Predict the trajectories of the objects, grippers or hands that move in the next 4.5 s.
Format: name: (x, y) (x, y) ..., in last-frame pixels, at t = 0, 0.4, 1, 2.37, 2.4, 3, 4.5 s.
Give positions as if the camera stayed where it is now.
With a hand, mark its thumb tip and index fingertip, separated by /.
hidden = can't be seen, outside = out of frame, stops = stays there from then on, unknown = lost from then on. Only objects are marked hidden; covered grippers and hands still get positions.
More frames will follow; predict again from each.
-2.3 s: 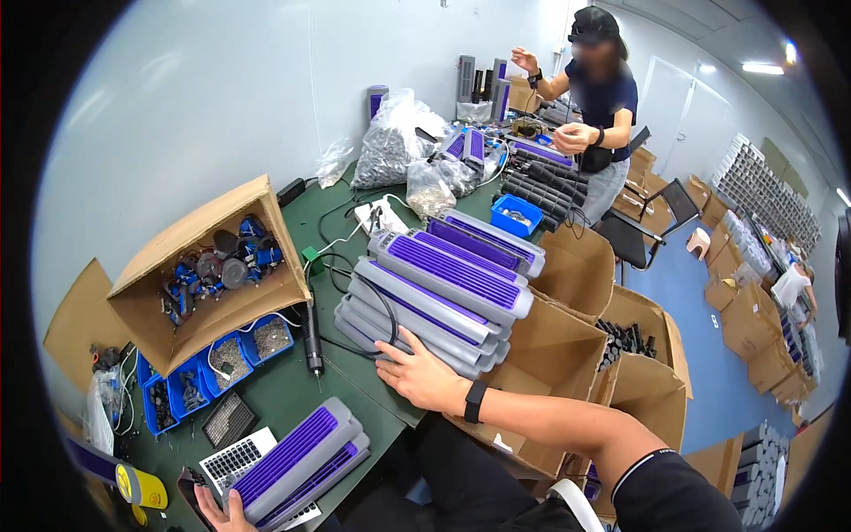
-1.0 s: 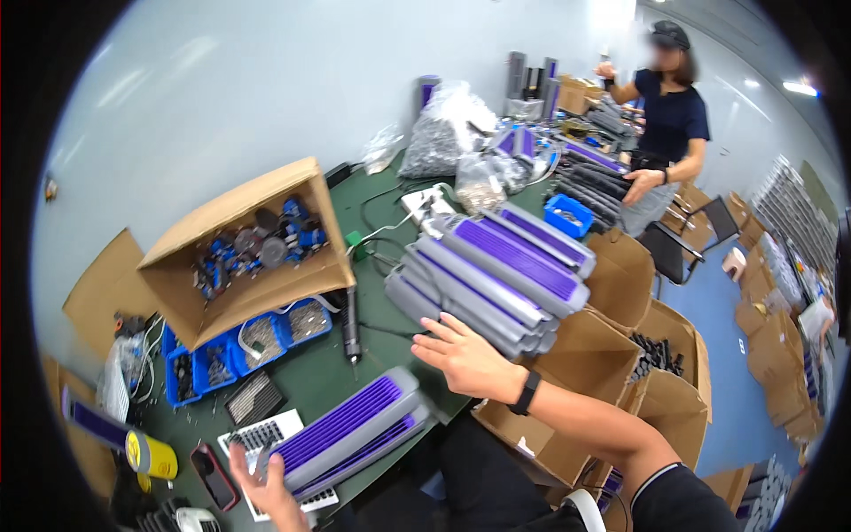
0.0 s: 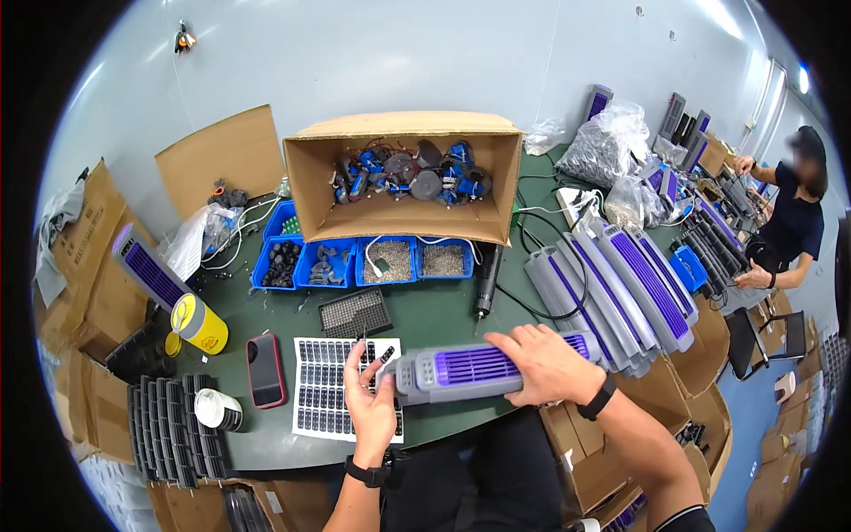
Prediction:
left hand: (389, 381)/(362, 343) (386, 397)/(363, 355) (416, 382)/(415, 376) (412, 378)/(408, 374) (412, 378)/(408, 373) (415, 376)/(410, 374) (375, 363)/(380, 301)
right hand: (513, 390)/(491, 336) (513, 391)/(486, 347) stops

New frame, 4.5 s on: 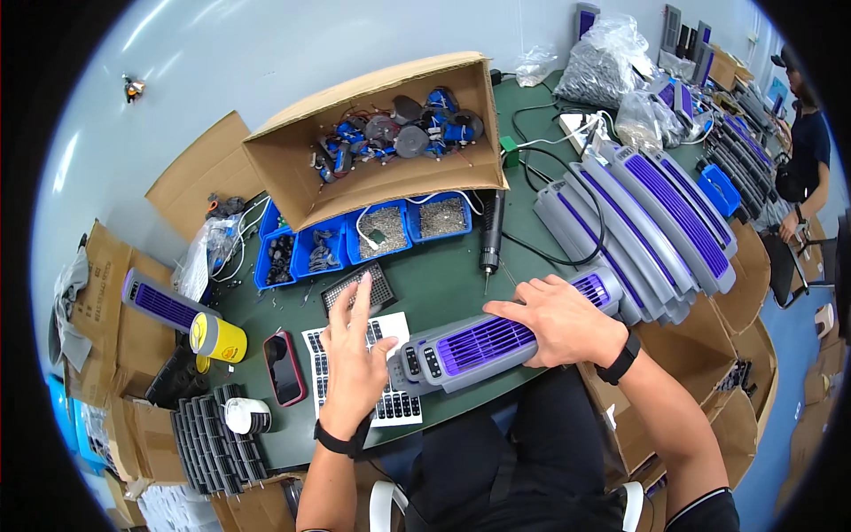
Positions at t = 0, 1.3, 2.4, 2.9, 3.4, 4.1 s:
stack of grey and purple fan grille panels: (505, 335) (507, 332) (472, 313) (480, 310) (725, 183) (695, 188)
left hand: (380, 344)/(368, 279) (391, 390)/(410, 357) (370, 380)/(362, 334) (380, 354)/(359, 342) (382, 354)/(378, 347) (369, 361)/(370, 360)
right hand: (529, 355)/(491, 309) (527, 351)/(489, 309) (498, 347)/(468, 304) (502, 340)/(479, 301) (711, 203)/(723, 166) (688, 169)/(702, 142)

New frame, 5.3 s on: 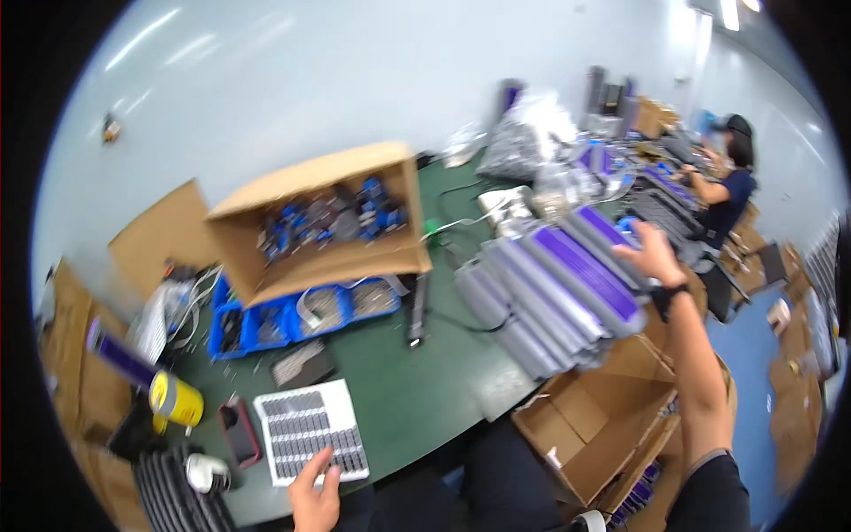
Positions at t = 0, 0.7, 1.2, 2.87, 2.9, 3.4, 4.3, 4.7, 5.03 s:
white sheet of black stickers: (311, 432) (327, 440) (324, 442) (331, 434) stops
stack of grey and purple fan grille panels: hidden hidden hidden hidden hidden (652, 485) (610, 490) (613, 493) (656, 473)
left hand: (331, 473)/(325, 448) (374, 455)/(334, 432) (355, 434)/(358, 413) (321, 472)/(318, 466) (326, 478)/(323, 475) (491, 475)/(496, 464) (455, 470)/(448, 466) (442, 482)/(437, 478) (488, 475)/(484, 448)
right hand: (616, 251)/(631, 223) (371, 441)/(385, 431) (375, 436)/(388, 438) (379, 433)/(384, 429) (398, 443)/(400, 431) (667, 507)/(677, 503) (607, 485)/(611, 479) (604, 494)/(611, 484) (645, 489)/(662, 472)

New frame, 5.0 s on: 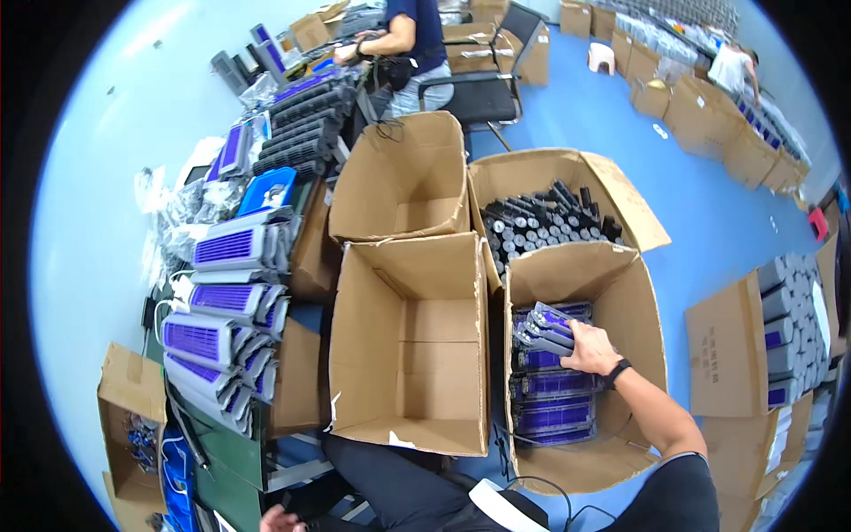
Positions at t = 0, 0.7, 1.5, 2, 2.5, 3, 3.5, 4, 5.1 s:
stack of grey and purple fan grille panels: (561, 332) outside (251, 498) (255, 490) (255, 482) (248, 485) (252, 479) stops
left hand: (301, 529)/(282, 510) outside outside outside outside outside (232, 531)/(228, 531) outside/(226, 529) outside/(226, 529)
right hand: (562, 360)/(566, 327) outside/(269, 528) (255, 505)/(217, 505) (255, 498)/(220, 492) (254, 483)/(221, 479) (263, 486)/(221, 477) stops

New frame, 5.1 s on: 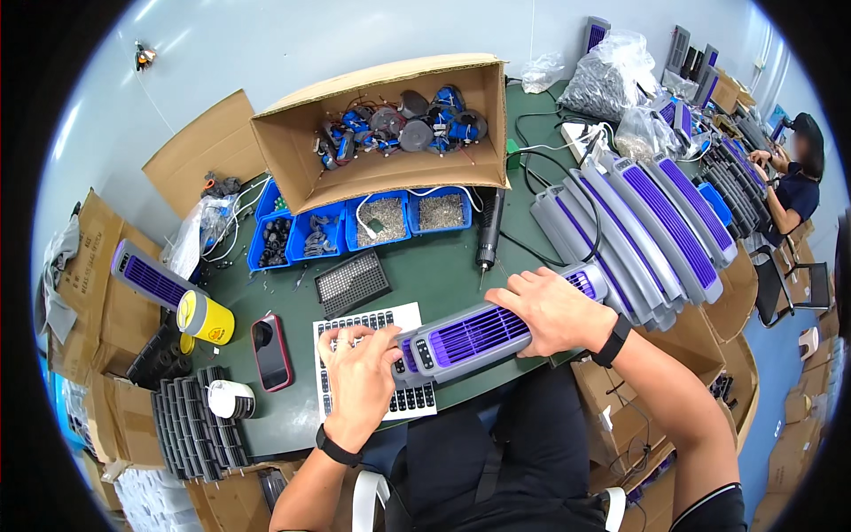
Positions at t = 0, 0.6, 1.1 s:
left hand: (395, 357)/(397, 329) (373, 363)/(389, 314) (369, 363)/(382, 326)

